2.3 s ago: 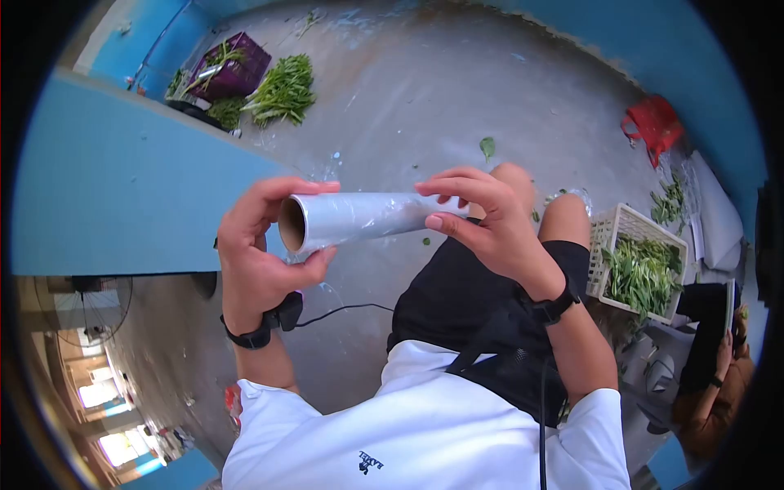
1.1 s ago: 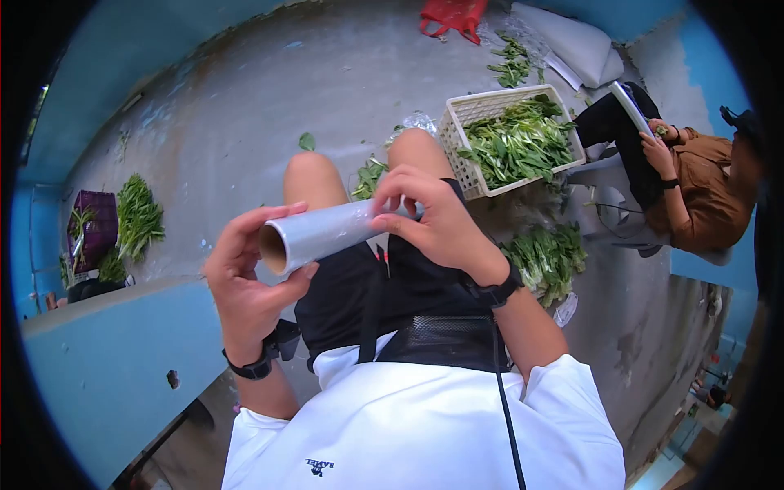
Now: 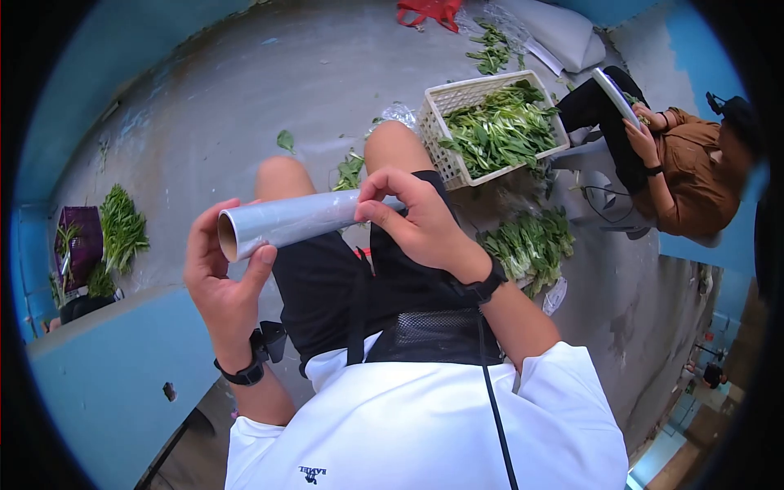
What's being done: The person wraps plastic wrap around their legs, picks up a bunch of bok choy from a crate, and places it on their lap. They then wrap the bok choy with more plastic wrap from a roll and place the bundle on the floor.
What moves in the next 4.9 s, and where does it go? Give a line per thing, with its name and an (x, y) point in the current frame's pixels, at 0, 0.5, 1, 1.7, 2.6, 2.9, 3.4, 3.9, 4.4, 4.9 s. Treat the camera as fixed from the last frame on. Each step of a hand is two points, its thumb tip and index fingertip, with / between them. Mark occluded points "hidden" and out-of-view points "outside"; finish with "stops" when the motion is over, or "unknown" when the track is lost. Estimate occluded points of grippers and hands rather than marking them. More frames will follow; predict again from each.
roll of plastic wrap: (306, 218) (302, 212) (322, 176) (324, 196) (369, 201) (371, 201) (358, 197) (354, 198) stops
sheet of clear plastic wrap: hidden hidden hidden (344, 164) (394, 194) (405, 208) (392, 204) (393, 189) stops
left hand: (276, 245)/(236, 202) (281, 239)/(235, 194) (317, 168)/(294, 130) (292, 148)/(280, 150) (349, 160)/(335, 156) (352, 166)/(355, 148) (350, 165)/(344, 146) (356, 156)/(324, 153) (345, 156)/(339, 170) (348, 154)/(344, 164)
right hand: (361, 209)/(362, 202) (346, 241)/(353, 223) (377, 147)/(375, 150) (373, 186)/(374, 191) (409, 200)/(408, 200) (402, 164)/(405, 170) (384, 142)/(382, 162) (399, 137)/(401, 149) (402, 138)/(403, 153) (409, 111)/(416, 102)

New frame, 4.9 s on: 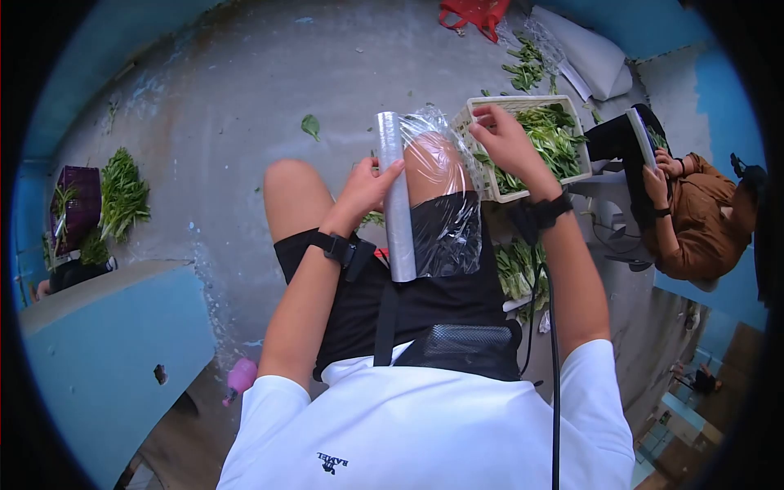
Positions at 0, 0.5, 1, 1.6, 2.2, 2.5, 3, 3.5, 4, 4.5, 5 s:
roll of plastic wrap: (397, 198) (394, 201) (393, 203) (392, 206) (385, 207) (389, 207) (391, 208) (388, 210) (381, 206) (380, 208) (368, 198)
left hand: (401, 159)/(388, 166) (398, 161)/(396, 173) (398, 163)/(392, 172) (402, 166)/(385, 173) (397, 166)/(374, 176) (396, 167)/(371, 179) (396, 166)/(374, 178) (385, 162)/(367, 178) (368, 161)/(354, 178) (369, 164)/(352, 179) (357, 156)/(342, 173)
right hand: (470, 126)/(474, 117) (396, 104)/(398, 115) (399, 126)/(404, 115) (402, 126)/(409, 120) (397, 131)/(409, 128) (404, 134)/(418, 129) (409, 147)/(419, 111) (404, 181)/(416, 126) (407, 180)/(423, 124) (441, 163)/(459, 103) (449, 232)/(458, 145)

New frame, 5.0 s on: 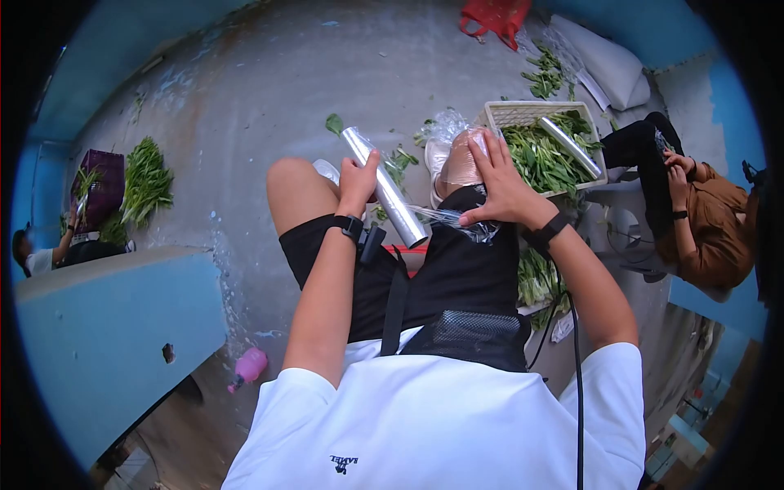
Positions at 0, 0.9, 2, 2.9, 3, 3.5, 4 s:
roll of plastic wrap: (385, 187) (343, 151) (277, 262) (303, 275) (301, 275) (292, 274) (292, 274)
sheet of clear plastic wrap: (468, 186) (481, 185) hidden (450, 167) (451, 165) (461, 174) (478, 183)
left hand: (376, 149)/(362, 165) (321, 119)/(307, 135) (284, 258)/(276, 259) (308, 269)/(293, 271) (308, 271)/(291, 273) (341, 212)/(351, 216) (446, 206)/(449, 215)
right hand: (461, 223)/(471, 139) (482, 215)/(505, 145) unknown

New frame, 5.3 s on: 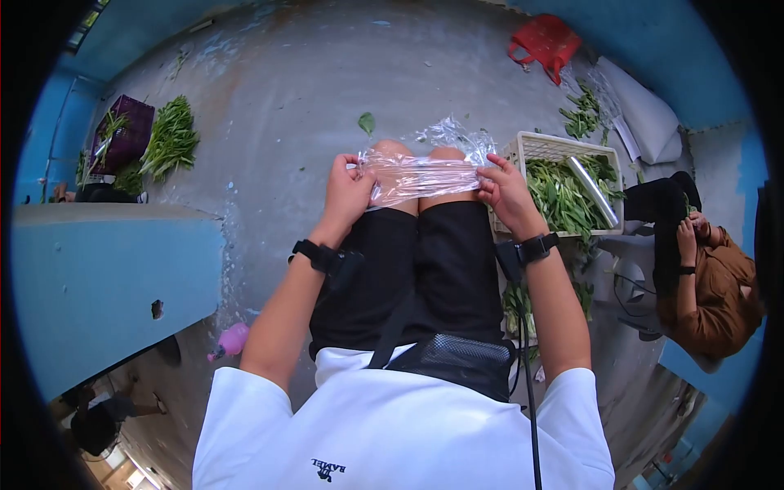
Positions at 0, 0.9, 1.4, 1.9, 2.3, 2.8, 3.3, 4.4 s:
sheet of clear plastic wrap: (425, 175) (406, 179) (410, 182) (413, 182) (413, 179) (423, 179) stops
left hand: (373, 167)/(361, 158) (370, 180)/(355, 150) (378, 196)/(381, 154) (385, 212)/(377, 149) (392, 200)/(387, 136) (384, 219)/(395, 191) (383, 186)/(388, 167) (371, 205)/(371, 200)
right hand: (481, 167)/(484, 157) (434, 208)/(441, 152) (439, 214)/(445, 152) (444, 232)/(449, 152) (433, 219)/(434, 156) (460, 241)/(455, 184) (470, 246)/(465, 202) (477, 248)/(466, 218)

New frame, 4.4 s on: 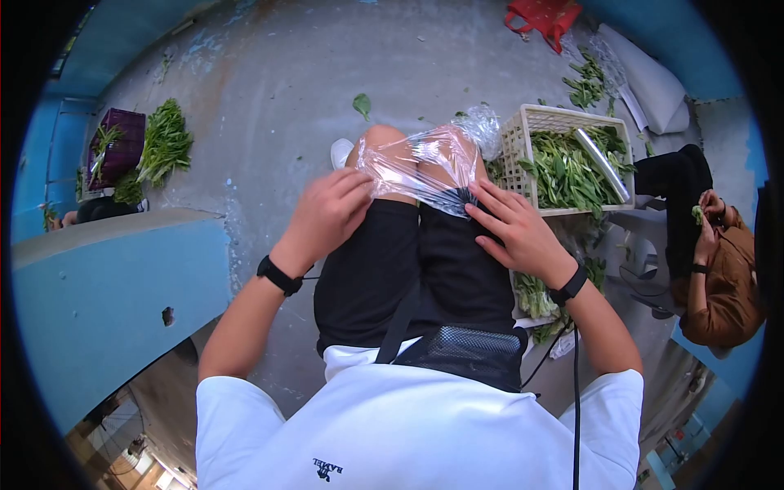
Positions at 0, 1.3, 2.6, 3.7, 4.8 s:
bunch of bok choy: hidden hidden (570, 173) (567, 169) (596, 156)
left hand: (364, 202)/(364, 196) (369, 203)/(370, 148) (380, 205)/(364, 143) (383, 195)/(355, 145) (381, 200)/(362, 144)
right hand: (481, 239)/(468, 208) (488, 250)/(474, 216) (549, 191)/(548, 197) (557, 176)/(570, 170) (584, 163)/(588, 161)

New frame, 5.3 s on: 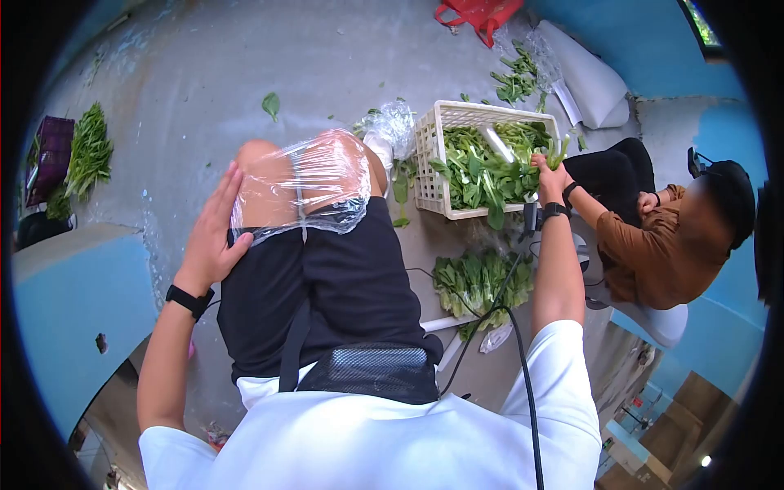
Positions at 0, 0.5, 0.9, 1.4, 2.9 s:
sheet of clear plastic wrap: (300, 186) (300, 186) (301, 184) (283, 191) (281, 180)
bunch of bok choy: (539, 162) (532, 173) (521, 159) (352, 220) (283, 240)
left hand: (254, 233)/(239, 169) (251, 233)/(239, 170) (255, 234)/(241, 167) (256, 238)/(235, 173) (248, 234)/(258, 224)
right hand: (534, 159)/(533, 156) (530, 169)/(524, 165) (543, 156)/(533, 153) (377, 158)/(361, 137) (292, 212)/(287, 185)

